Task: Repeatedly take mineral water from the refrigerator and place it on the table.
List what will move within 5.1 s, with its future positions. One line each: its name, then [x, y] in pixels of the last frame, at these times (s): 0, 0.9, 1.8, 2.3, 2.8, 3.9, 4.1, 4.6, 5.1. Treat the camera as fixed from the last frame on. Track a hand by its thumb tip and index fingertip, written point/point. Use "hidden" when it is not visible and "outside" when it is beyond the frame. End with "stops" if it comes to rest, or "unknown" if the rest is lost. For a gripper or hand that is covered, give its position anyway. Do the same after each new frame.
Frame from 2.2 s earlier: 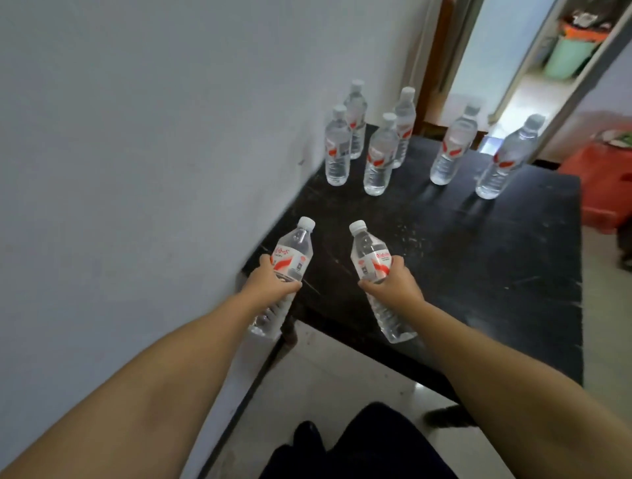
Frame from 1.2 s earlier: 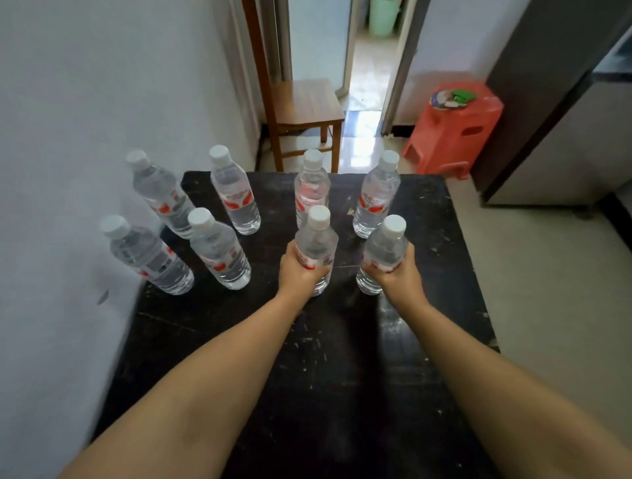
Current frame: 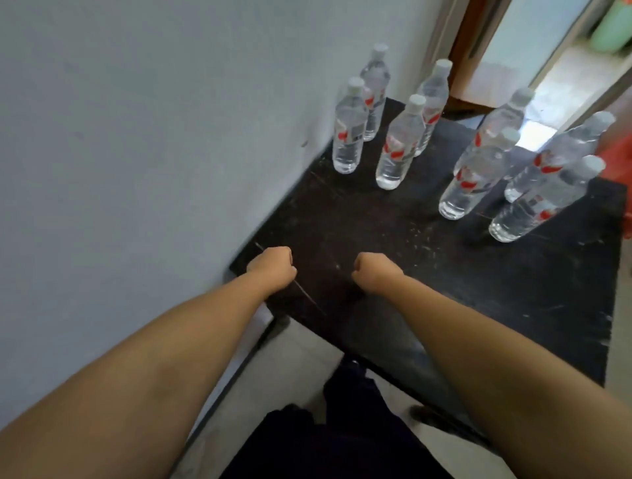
left hand: [291, 266]/[290, 265] outside outside outside unknown
right hand: [354, 272]/[355, 271] [179, 435]/[185, 425] outside unknown

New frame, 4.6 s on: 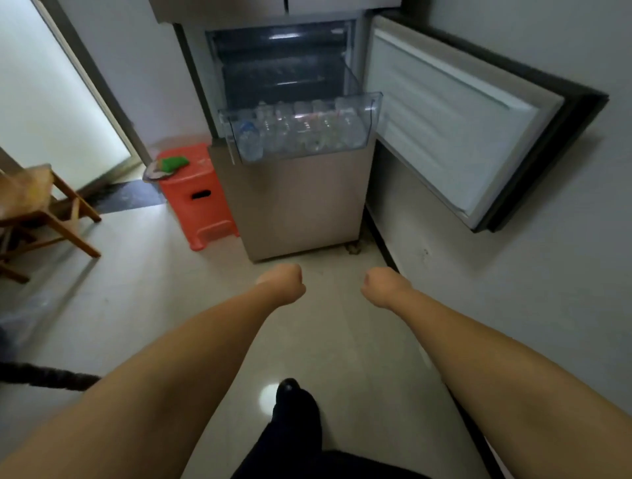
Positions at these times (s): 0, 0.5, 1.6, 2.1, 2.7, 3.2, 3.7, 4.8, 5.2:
clear water bottle with red and white label: [328, 126] [328, 126] [328, 126] [327, 126] [312, 109] [303, 92] [334, 82] [468, 341] outside
clear water bottle with red and white label: [350, 124] [350, 124] [350, 124] [346, 128] [344, 127] [339, 84] [369, 82] [478, 453] outside
left hand: [298, 284]/[295, 282] [278, 158]/[275, 161] [332, 113]/[322, 119] [329, 113]/[310, 115] [303, 83]/[309, 94] [303, 56]/[306, 76] [339, 55]/[343, 69] [498, 359]/[503, 339] outside
right hand: [368, 283]/[372, 288] [316, 151]/[317, 160] [330, 96]/[338, 117] [334, 111]/[349, 112] [332, 117]/[346, 106] [330, 49]/[326, 76] [355, 58]/[359, 66] [480, 404]/[523, 457] outside

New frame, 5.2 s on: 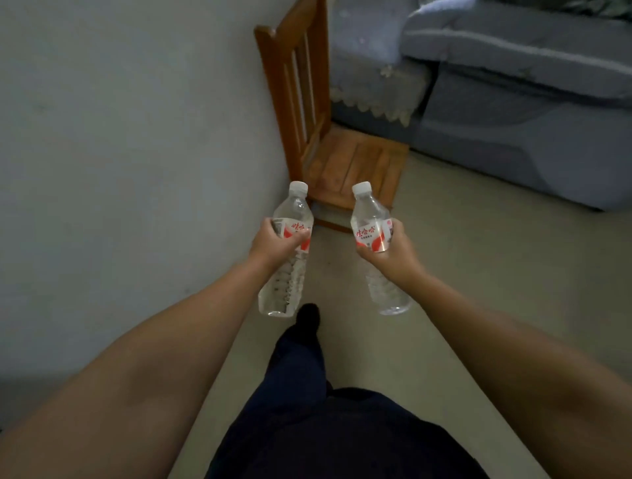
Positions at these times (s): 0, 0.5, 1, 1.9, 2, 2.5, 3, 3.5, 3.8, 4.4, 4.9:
clear water bottle with red and white label: [286, 251] [369, 169] [467, 161] outside outside outside outside outside outside outside outside
clear water bottle with red and white label: [378, 250] [449, 193] [539, 204] outside outside outside outside outside outside outside outside
left hand: [308, 230]/[285, 225] [398, 153]/[382, 145] [505, 155]/[491, 142] outside outside outside outside outside unknown
right hand: [358, 246]/[378, 222] [429, 182]/[455, 172] [529, 183]/[554, 186] outside outside outside outside outside unknown

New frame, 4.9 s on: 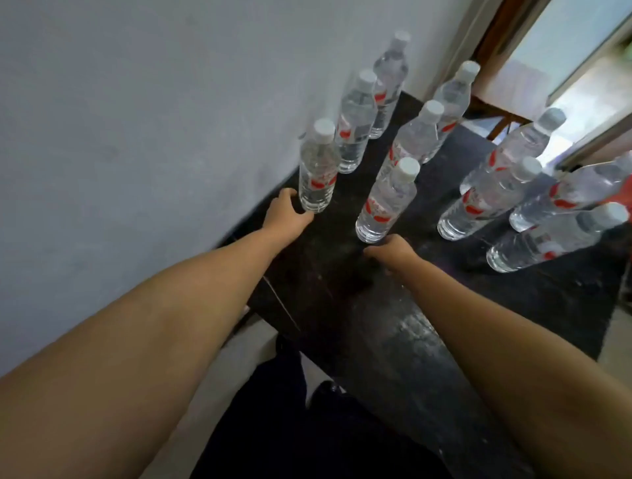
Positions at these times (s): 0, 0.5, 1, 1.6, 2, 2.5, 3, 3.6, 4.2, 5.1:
left hand: [314, 211]/[293, 190] [250, 336]/[244, 328] outside outside outside outside outside outside outside outside
right hand: [362, 252]/[375, 247] [296, 313]/[300, 312] [185, 461]/[190, 442] outside outside outside outside outside outside outside

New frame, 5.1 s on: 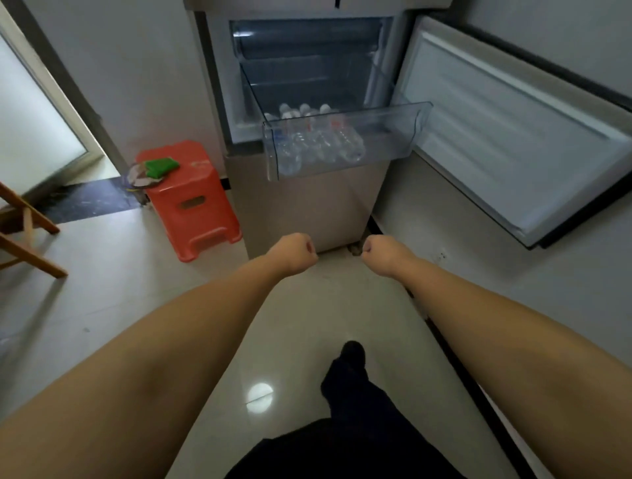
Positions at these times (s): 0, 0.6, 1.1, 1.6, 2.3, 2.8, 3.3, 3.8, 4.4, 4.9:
clear water bottle with red and white label: [322, 136] [322, 136] [322, 136] [323, 132] [327, 122] [358, 79] [397, 126] [397, 221] [510, 335] [625, 455]
clear water bottle with red and white label: [343, 135] [343, 135] [343, 135] [355, 133] [358, 123] [393, 86] [439, 142] [440, 265] [542, 449] outside
left hand: [312, 256]/[310, 257] [346, 90]/[346, 95] [330, 116]/[322, 124] [329, 121]/[315, 127] [336, 106]/[335, 115] [371, 54]/[373, 77] [415, 116]/[414, 123] [416, 223]/[414, 215] [536, 358]/[541, 337] outside
right hand: [367, 254]/[368, 261] [362, 90]/[358, 93] [338, 129]/[338, 131] [351, 132]/[358, 127] [350, 103]/[355, 116] [393, 60]/[381, 76] [431, 122]/[431, 124] [432, 241]/[438, 250] [545, 408]/[568, 446] outside

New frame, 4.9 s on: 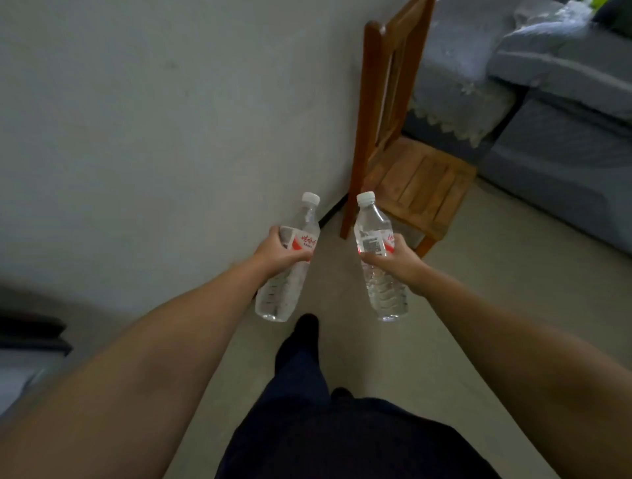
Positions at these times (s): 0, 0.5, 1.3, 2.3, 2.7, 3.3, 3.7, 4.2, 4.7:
clear water bottle with red and white label: [288, 259] [356, 193] [572, 191] outside outside outside outside outside hidden
clear water bottle with red and white label: [379, 258] [437, 223] outside outside outside outside outside hidden hidden
left hand: [312, 254]/[291, 236] [379, 195]/[370, 178] [604, 200]/[592, 183] outside outside outside outside unknown
right hand: [359, 254]/[379, 237] [421, 215]/[442, 215] outside outside outside outside outside unknown

